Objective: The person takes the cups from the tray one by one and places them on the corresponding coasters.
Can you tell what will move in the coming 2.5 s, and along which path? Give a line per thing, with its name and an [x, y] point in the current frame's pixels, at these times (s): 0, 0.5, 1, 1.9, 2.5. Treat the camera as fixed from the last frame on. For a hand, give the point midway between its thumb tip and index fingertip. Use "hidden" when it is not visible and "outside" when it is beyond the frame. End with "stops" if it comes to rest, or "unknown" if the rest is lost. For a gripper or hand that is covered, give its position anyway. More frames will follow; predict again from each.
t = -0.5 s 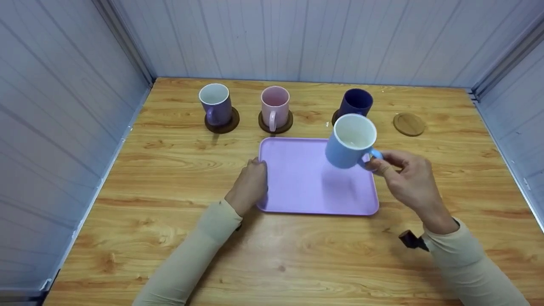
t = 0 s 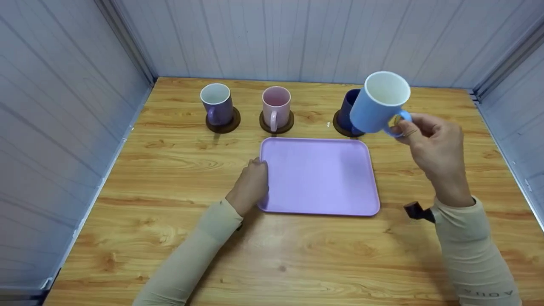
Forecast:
light blue mug: [379, 103] [414, 82] [427, 96] [424, 112] [420, 113]
right hand: [394, 120] [421, 99] [432, 107] [427, 121] [423, 121]

